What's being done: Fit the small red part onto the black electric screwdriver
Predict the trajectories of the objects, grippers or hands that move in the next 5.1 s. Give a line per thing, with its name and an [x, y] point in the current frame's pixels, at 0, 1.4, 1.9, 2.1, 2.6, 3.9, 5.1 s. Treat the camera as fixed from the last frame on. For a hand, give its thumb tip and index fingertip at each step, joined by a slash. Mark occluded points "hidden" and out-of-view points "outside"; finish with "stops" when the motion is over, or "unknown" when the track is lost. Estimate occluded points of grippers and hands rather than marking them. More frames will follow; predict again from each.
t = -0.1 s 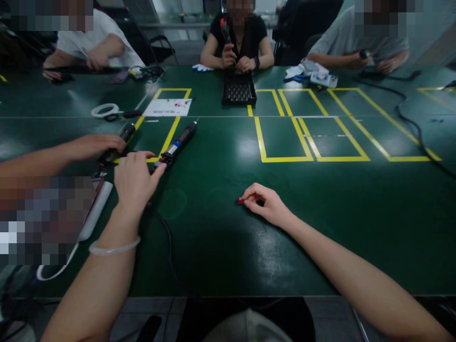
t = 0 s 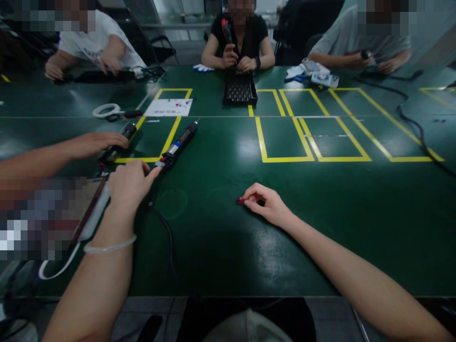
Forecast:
black electric screwdriver with blue band: [177, 144] [256, 177] [255, 175] [253, 174] [252, 172] [168, 144] [169, 143]
small red part: [241, 201] [246, 200] [242, 198] [236, 194] [233, 190] [158, 159] [236, 205]
left hand: [163, 166]/[148, 169] [234, 213]/[224, 212] [231, 208]/[221, 209] [231, 203]/[218, 202] [235, 193]/[215, 192] [161, 163]/[151, 159] [235, 208]/[235, 206]
right hand: [246, 203]/[244, 201] [248, 204]/[247, 205] [246, 205]/[241, 203] [247, 205]/[236, 198] [241, 210]/[229, 191] [245, 208]/[235, 200] [237, 211]/[238, 204]

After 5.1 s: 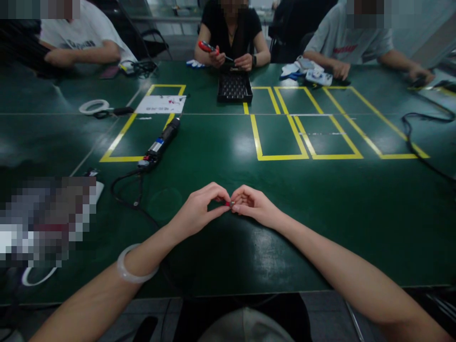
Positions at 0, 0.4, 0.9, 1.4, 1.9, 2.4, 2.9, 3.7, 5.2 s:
black electric screwdriver with blue band: [160, 142] [160, 142] [160, 142] [163, 143] [185, 156] [235, 171] [244, 176] [242, 172] [167, 142]
small red part: [230, 204] [232, 205] [234, 200] [236, 199] [237, 197] [239, 197] [235, 201] [224, 192] [151, 158]
left hand: [229, 207]/[229, 205] [230, 209]/[229, 207] [166, 167]/[162, 162] [160, 170]/[149, 177] [204, 184]/[194, 190] [222, 210]/[215, 209] [224, 213]/[216, 211] [227, 196]/[207, 198] [160, 162]/[150, 159]
right hand: [231, 210]/[232, 203] [233, 211]/[233, 205] [237, 205]/[239, 201] [237, 203]/[242, 200] [239, 202]/[238, 193] [242, 201]/[241, 198] [240, 206]/[237, 204] [236, 208]/[225, 197] [239, 206]/[233, 203]

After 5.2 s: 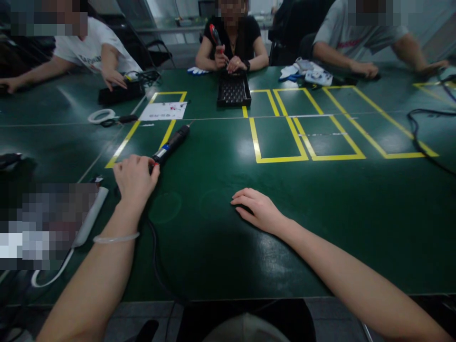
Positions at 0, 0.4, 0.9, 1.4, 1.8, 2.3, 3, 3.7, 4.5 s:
black electric screwdriver with blue band: [167, 147] [167, 148] [166, 148] [166, 148] [166, 148] [166, 148] [175, 150] [208, 164] [238, 177]
small red part: [152, 163] [153, 164] [213, 190] [227, 205] [228, 205] [232, 204] stops
left hand: [161, 167]/[152, 164] [159, 166]/[152, 164] [213, 191]/[220, 187] [226, 208]/[226, 205] [226, 210]/[226, 204] [205, 190]/[202, 187] [176, 178]/[167, 185] [217, 200]/[206, 204] [224, 216]/[214, 217]

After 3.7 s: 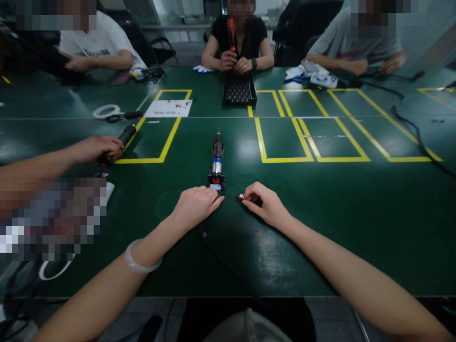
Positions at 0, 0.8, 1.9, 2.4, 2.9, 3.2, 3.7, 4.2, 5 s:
black electric screwdriver with blue band: [217, 161] [246, 175] [243, 173] [232, 165] [180, 144] [166, 143] [173, 145] stops
small red part: [242, 198] [240, 201] [234, 197] [216, 182] [169, 160] [156, 157] [200, 169] [231, 194] [240, 203]
left hand: [223, 198]/[212, 202] [230, 214]/[220, 214] [238, 202]/[217, 204] [217, 187]/[200, 189] [174, 166]/[155, 170] [163, 159]/[151, 158] [197, 166]/[200, 167] [229, 198]/[231, 191] [229, 202]/[229, 193]
right hand: [244, 202]/[245, 201] [242, 206]/[241, 206] [240, 201]/[231, 197] [245, 204]/[238, 200] [245, 205]/[239, 203] [245, 205]/[239, 203] [245, 204]/[238, 202] [240, 204]/[236, 198] [241, 208]/[241, 199]

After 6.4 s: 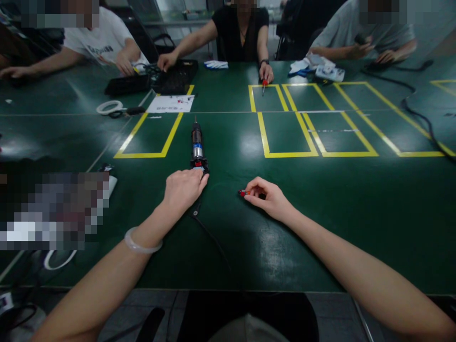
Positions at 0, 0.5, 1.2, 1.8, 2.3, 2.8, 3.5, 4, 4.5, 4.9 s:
black electric screwdriver with blue band: [197, 147] [247, 166] [257, 173] [254, 170] [219, 150] [179, 136] [182, 136] [185, 133] stops
small red part: [243, 193] [246, 195] [242, 195] [236, 189] [206, 168] [169, 151] [174, 154] [217, 169] [237, 194] [239, 193]
left hand: [209, 176]/[198, 181] [230, 202]/[221, 201] [233, 204]/[223, 203] [237, 193]/[219, 194] [207, 171]/[189, 176] [173, 153]/[154, 160] [177, 156]/[172, 153] [216, 171]/[221, 167] [240, 198]/[239, 194] [239, 199]/[239, 190]
right hand: [245, 197]/[247, 195] [247, 200]/[248, 198] [246, 199]/[242, 201] [246, 201]/[238, 196] [247, 202]/[243, 201] [246, 202]/[243, 202] [245, 201]/[242, 202] [246, 197]/[242, 197] [239, 196]/[242, 193] [241, 200]/[240, 193]

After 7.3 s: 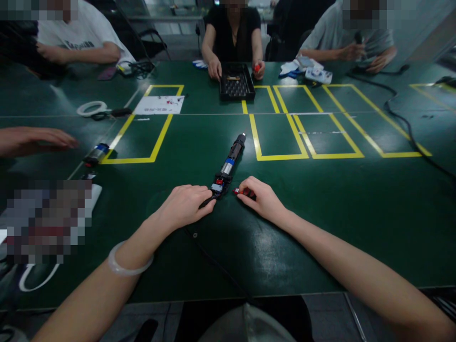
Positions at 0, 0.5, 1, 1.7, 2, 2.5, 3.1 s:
small red part: [237, 191] [229, 188] [226, 186] [223, 188] [220, 186] [220, 186] [218, 181]
left hand: [215, 201]/[207, 203] [218, 203]/[208, 207] [218, 203]/[207, 209] [214, 203]/[201, 209] [209, 200]/[197, 209] [199, 204]/[192, 218] [202, 191]/[194, 202]
right hand: [238, 196]/[240, 196] [232, 191]/[233, 191] [230, 191]/[225, 190] [231, 193]/[222, 191] [230, 196]/[219, 188] [230, 199]/[218, 189] [229, 198]/[218, 185]

